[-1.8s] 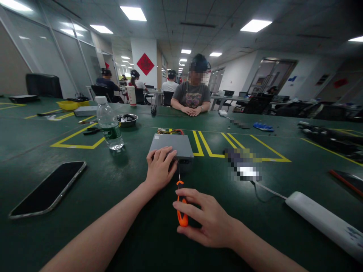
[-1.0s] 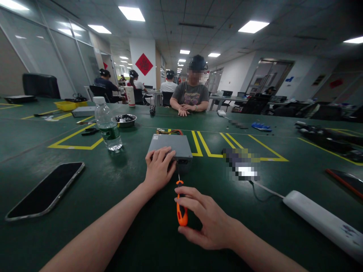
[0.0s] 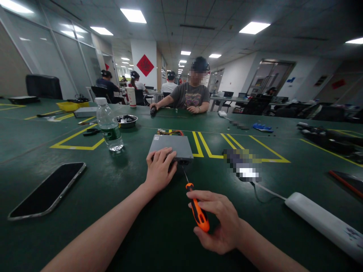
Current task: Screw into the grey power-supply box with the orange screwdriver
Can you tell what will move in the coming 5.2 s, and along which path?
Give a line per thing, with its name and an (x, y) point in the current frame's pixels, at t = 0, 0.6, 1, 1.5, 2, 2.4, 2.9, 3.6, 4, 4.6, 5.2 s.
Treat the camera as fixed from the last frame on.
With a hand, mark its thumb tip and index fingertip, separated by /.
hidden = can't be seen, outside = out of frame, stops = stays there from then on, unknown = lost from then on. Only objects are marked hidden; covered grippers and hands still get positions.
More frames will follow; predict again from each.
orange and black screwdriver: (195, 203) (202, 194) (201, 196) (202, 195) (197, 197) (201, 194) stops
right hand: (197, 228)/(195, 206) (204, 214)/(203, 198) (203, 219)/(200, 201) (199, 220)/(199, 199) (190, 224)/(196, 208) (205, 217)/(197, 197) (203, 219)/(196, 198) (203, 222)/(200, 198) (202, 218)/(201, 198) (203, 221)/(198, 196) (201, 219)/(194, 196)

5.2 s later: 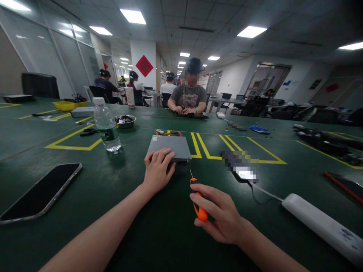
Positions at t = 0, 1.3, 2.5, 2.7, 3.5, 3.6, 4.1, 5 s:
orange and black screwdriver: (197, 196) (194, 198) (189, 200) (186, 200) (198, 196) (198, 196) (197, 196) (187, 197)
right hand: (198, 221)/(192, 197) (193, 228)/(189, 200) (183, 232)/(183, 205) (184, 229)/(180, 203) (195, 215)/(189, 201) (194, 220)/(189, 204) (195, 228)/(194, 204) (185, 220)/(186, 203)

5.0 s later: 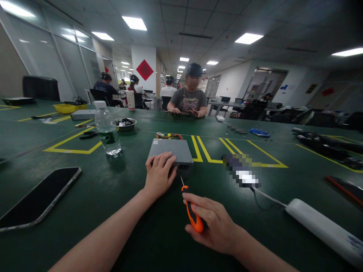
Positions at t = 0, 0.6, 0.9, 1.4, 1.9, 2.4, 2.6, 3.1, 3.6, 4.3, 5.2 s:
orange and black screwdriver: (191, 204) (183, 206) (182, 205) (184, 204) (185, 204) (186, 205) (185, 206) stops
right hand: (189, 228)/(189, 210) (183, 238)/(178, 216) (183, 240)/(176, 214) (184, 236)/(178, 214) (186, 235)/(181, 213) (185, 235)/(182, 211) (184, 240)/(183, 210) (185, 239)/(180, 210) (185, 238)/(178, 211) (183, 240)/(181, 216) (182, 238)/(180, 215)

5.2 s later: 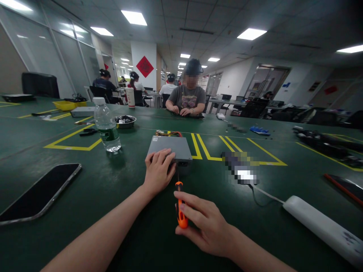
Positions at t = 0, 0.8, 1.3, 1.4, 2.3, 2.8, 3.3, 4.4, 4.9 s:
orange and black screwdriver: (181, 200) (180, 201) (183, 201) (183, 200) (181, 202) (203, 201) (203, 197) stops
right hand: (180, 232)/(178, 210) (179, 230)/(174, 210) (180, 230)/(179, 211) (180, 234)/(181, 210) (180, 237)/(179, 208) (207, 220)/(204, 207) (208, 216)/(205, 203) (203, 222)/(203, 202) (202, 225)/(201, 200)

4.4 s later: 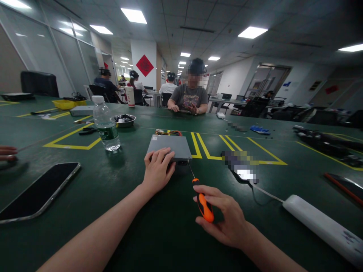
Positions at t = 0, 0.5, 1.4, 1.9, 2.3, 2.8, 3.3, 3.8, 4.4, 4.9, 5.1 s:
orange and black screwdriver: (201, 196) (200, 197) (197, 198) (199, 197) (197, 197) (196, 197) (195, 198) (196, 197) (196, 201) (188, 200) (187, 199)
right hand: (202, 221)/(202, 201) (200, 224)/(200, 199) (195, 226)/(196, 203) (197, 224)/(198, 202) (197, 224)/(195, 203) (197, 224)/(194, 204) (195, 224)/(193, 206) (195, 225)/(193, 203) (199, 228)/(195, 206) (192, 225)/(187, 206) (190, 223)/(186, 205)

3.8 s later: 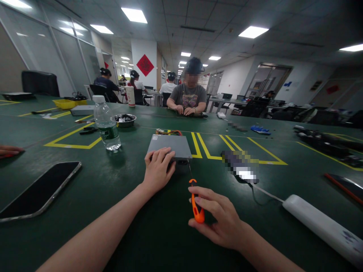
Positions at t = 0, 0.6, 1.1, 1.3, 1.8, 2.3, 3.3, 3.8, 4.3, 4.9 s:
orange and black screwdriver: (196, 196) (196, 200) (188, 199) (187, 198) (183, 201) (183, 199) (185, 199) (184, 198) (185, 199) (182, 200)
right hand: (195, 223)/(193, 202) (199, 227)/(195, 205) (192, 224)/(187, 205) (190, 221)/(186, 204) (178, 236)/(181, 211) (179, 230)/(180, 208) (184, 228)/(183, 205) (185, 229)/(183, 205) (183, 231)/(183, 207) (184, 228)/(176, 209)

